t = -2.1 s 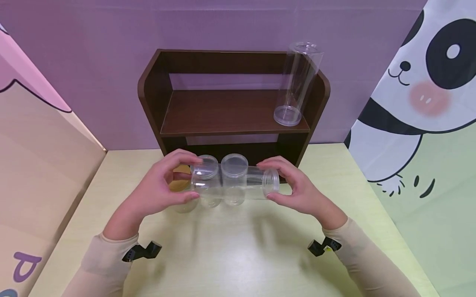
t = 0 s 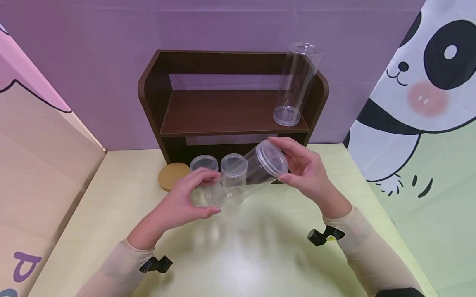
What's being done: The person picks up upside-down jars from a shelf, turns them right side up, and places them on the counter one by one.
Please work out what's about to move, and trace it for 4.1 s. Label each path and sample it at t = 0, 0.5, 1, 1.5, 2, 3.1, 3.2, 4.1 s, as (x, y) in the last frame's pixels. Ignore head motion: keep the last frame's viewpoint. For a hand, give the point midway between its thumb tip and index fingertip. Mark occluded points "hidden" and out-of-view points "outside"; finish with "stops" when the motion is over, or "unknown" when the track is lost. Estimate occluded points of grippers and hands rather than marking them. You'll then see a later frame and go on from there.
clear plastic jar with clear lid: (245, 176) (248, 181) (251, 191) (252, 191) (262, 178) (263, 169) (262, 170) (260, 178)
left hand: (215, 192) (226, 202) (239, 208) (240, 208) (233, 207) (232, 212) stops
right hand: (266, 157) (259, 159) (247, 166) (248, 168) (259, 159) (261, 150) (260, 153) (256, 163)

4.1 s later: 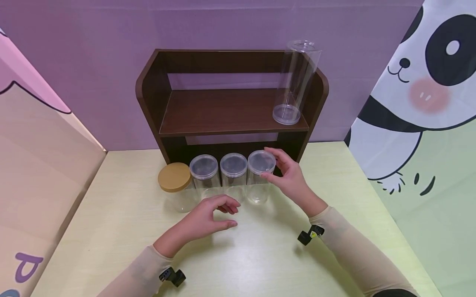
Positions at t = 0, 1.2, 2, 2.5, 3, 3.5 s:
right hand: (256, 162) (256, 164) (264, 161) (284, 150) (304, 125) (300, 118)

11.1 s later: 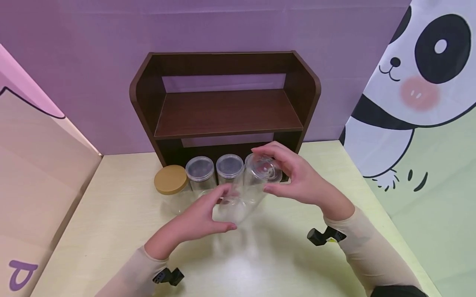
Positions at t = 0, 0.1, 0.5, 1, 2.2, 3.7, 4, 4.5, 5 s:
clear plastic jar with clear lid: (248, 188) (249, 187) (243, 184) (233, 182) (230, 187) (237, 197) (238, 197) (252, 192) (274, 181)
left hand: (231, 205) (227, 204) (213, 197) (197, 184) (205, 175) (236, 178) (235, 178) (225, 176) (213, 172)
right hand: (251, 170) (254, 170) (262, 171) (260, 177) (244, 197) (231, 206) (233, 205) (245, 204) (266, 195)

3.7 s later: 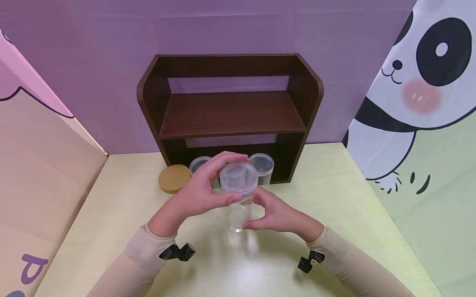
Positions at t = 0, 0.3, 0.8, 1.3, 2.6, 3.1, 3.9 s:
clear plastic jar with clear lid: (239, 197) (240, 196) (254, 193) (276, 181) (290, 166) (284, 175) (283, 178)
left hand: (238, 178) (237, 178) (228, 176) (215, 172) (210, 171) stops
right hand: (233, 206) (235, 205) (247, 204) (268, 196) (281, 178) (276, 186) (274, 188)

